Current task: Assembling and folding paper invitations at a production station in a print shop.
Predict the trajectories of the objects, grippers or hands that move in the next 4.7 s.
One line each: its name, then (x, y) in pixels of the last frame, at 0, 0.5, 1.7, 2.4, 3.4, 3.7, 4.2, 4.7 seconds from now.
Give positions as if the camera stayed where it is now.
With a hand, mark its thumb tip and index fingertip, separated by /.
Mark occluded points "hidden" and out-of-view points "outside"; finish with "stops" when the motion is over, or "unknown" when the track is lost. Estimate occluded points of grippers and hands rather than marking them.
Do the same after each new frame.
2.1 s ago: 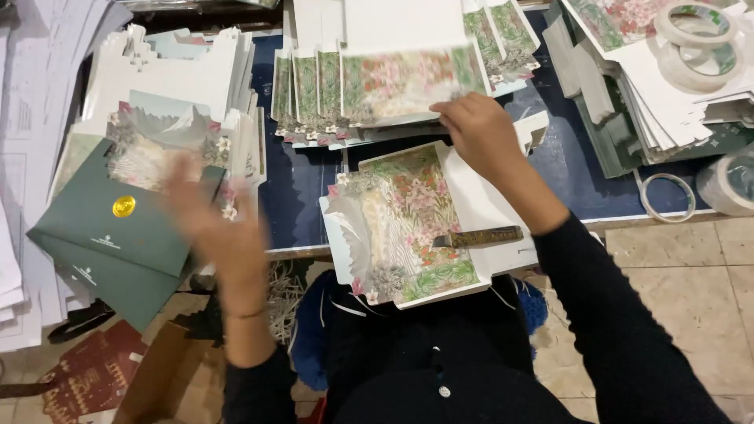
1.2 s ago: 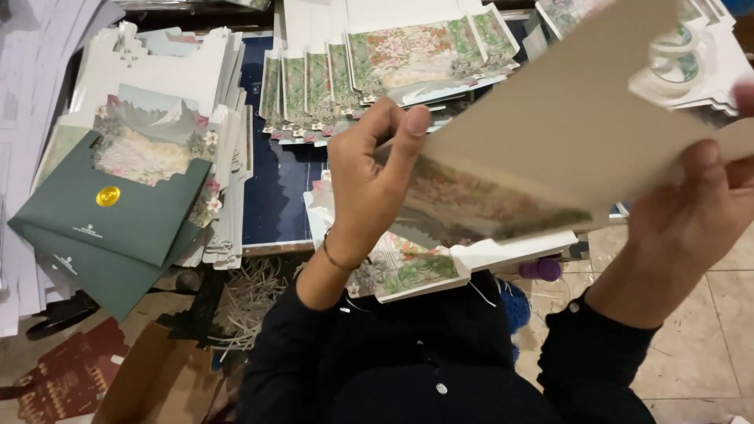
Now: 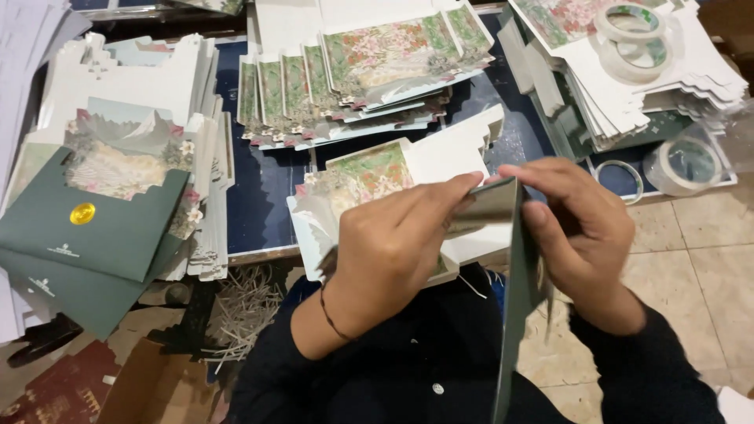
green floral paper invitation sleeve: (512, 241) (472, 252) (523, 228) (519, 240) (531, 221) (524, 205) (522, 207) (539, 190)
left hand: (455, 199)/(472, 179) (457, 212)/(471, 193) (447, 263)/(455, 235) (468, 257)/(469, 231) (431, 261)/(454, 232) (430, 252)/(450, 222) (446, 254)/(454, 221) (462, 269)/(471, 233)
right hand: (529, 202)/(512, 172) (507, 199)/(504, 180) (594, 165)/(606, 143) (582, 179)/(594, 157) (551, 181)/(623, 121) (492, 198)/(608, 109) (565, 238)/(541, 253) (507, 234)/(502, 228)

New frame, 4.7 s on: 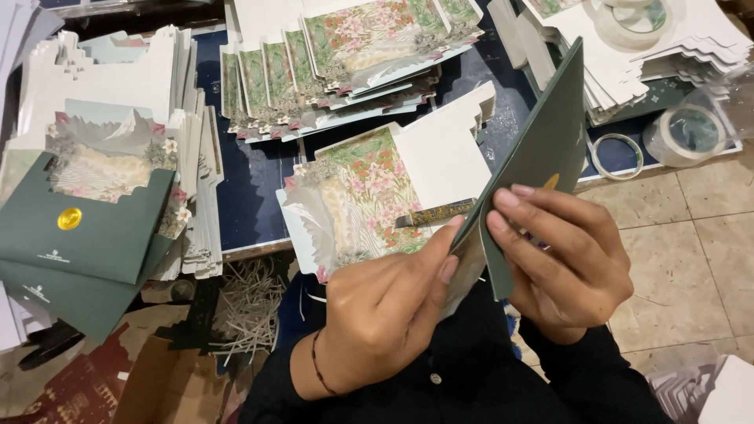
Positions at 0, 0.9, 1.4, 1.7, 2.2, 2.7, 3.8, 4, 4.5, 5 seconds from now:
green floral paper invitation sleeve: (524, 177) (443, 192) (419, 204) (397, 216) (384, 217) (389, 236) (388, 234) (363, 223) (374, 247) (382, 247)
left hand: (446, 263)/(454, 225) (362, 225)/(355, 193) (320, 193)/(286, 146) (489, 202)/(464, 133) (486, 227)/(461, 179) (465, 222)/(442, 188) (464, 207)/(449, 186) (438, 187)/(418, 164) (387, 170)/(412, 155) (410, 175)/(410, 161)
right hand: (494, 224)/(488, 218) (568, 174)/(536, 165) (537, 148)/(524, 122) (493, 169)/(480, 140) (496, 176)/(486, 175) (461, 214)/(469, 174) (462, 205)/(475, 141) (445, 234)/(463, 177) (457, 249)/(456, 209) (464, 259)/(456, 220)

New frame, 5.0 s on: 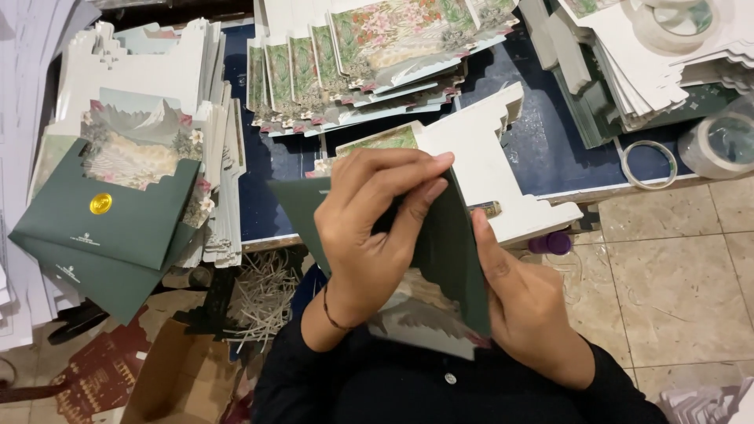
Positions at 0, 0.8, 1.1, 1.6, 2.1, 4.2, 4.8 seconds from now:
green floral paper invitation sleeve: (406, 247) (399, 194) (390, 194) (296, 178) (111, 161) stops
green floral paper invitation sleeve: (398, 29) (398, 29) (398, 29) (398, 29) (398, 29) (469, 95) (495, 141)
left hand: (443, 177)/(444, 163) (481, 218)/(509, 186) (461, 218)/(488, 183) (208, 203)/(193, 189) (29, 190)/outside (308, 64)/(369, 51) (346, 118)/(357, 141)
right hand: (487, 264)/(483, 224) (498, 247)/(519, 179) (440, 290)/(483, 175) (420, 86)/(401, 66) (449, 77)/(423, 53) (489, 227)/(458, 215) (615, 134)/(644, 97)

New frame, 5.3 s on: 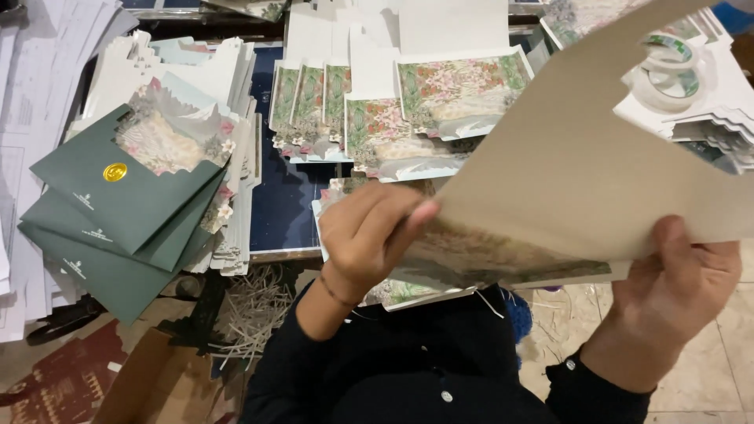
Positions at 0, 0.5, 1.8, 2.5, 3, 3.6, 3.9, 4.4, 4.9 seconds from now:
green floral paper invitation sleeve: (536, 206) (543, 254) (556, 248) (554, 256) (563, 241) (557, 227) (564, 233) (550, 226) (491, 226)
left hand: (433, 210)/(425, 205) (439, 196)/(444, 173) (488, 280)/(489, 238) (469, 282)/(487, 256) (474, 284)/(489, 256) (461, 272)/(480, 241) (459, 303)/(490, 249) (451, 286)/(462, 225) (383, 238)/(380, 193)
right hand: (669, 218)/(705, 175) (644, 303)/(637, 277) (627, 197)/(625, 185) (603, 205)/(630, 179) (559, 218)/(628, 173) (482, 297)/(501, 247) (498, 290)/(489, 281) (523, 263)/(510, 259) (659, 179)/(667, 146)

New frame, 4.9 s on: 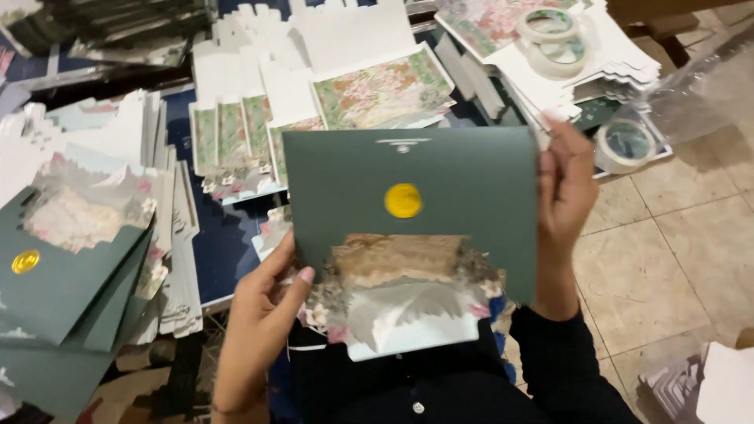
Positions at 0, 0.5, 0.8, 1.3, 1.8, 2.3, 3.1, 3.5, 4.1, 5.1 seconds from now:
green floral paper invitation sleeve: (410, 230) (368, 263) (367, 274) (370, 290) (352, 286) (355, 293) (360, 275) (350, 239) (331, 233) (0, 265)
left hand: (308, 266)/(298, 221) (455, 229)/(414, 173) (441, 252)/(417, 215) (428, 260)/(414, 231) (412, 244)/(386, 215) (380, 253)/(372, 222) (394, 253)/(368, 200) (414, 244)/(429, 208) (395, 240)/(403, 196) (19, 263)/outside
right hand: (544, 152)/(544, 120) (446, 225)/(426, 183) (438, 222)/(436, 210) (458, 251)/(428, 215) (422, 266)/(424, 211) (431, 288)/(427, 252) (447, 283)/(438, 209) (439, 265)/(451, 200) (394, 319)/(406, 195) (378, 125)/(352, 116)

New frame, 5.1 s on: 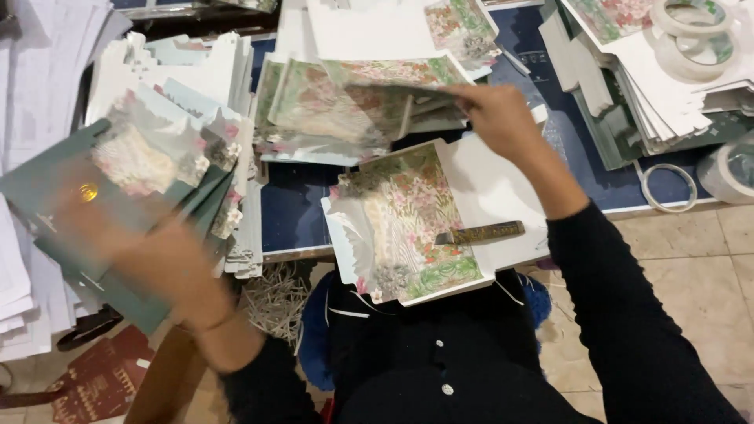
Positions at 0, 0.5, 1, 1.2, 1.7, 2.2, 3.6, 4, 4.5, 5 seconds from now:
green floral paper invitation sleeve: (395, 100) (438, 160) (538, 199) (547, 205) (589, 234) (566, 261) (579, 293) (581, 297) (602, 279) (625, 271)
left hand: (130, 184)/(87, 175) (361, 108)/(385, 92) (421, 173)/(431, 147) (408, 153)/(415, 176) (446, 205)/(460, 183) (499, 210)/(501, 193) (499, 267)/(516, 244) (505, 285)/(515, 255) (487, 286)/(504, 263) (488, 294)/(508, 259)
right hand: (472, 103)/(445, 89) (562, 219)/(522, 224) (690, 196)/outside (692, 194)/(731, 144) (728, 204)/outside (606, 263)/(572, 212) (618, 207)/(617, 198) (620, 212)/(636, 199) (631, 210)/(672, 182) (542, 311)/(536, 267)

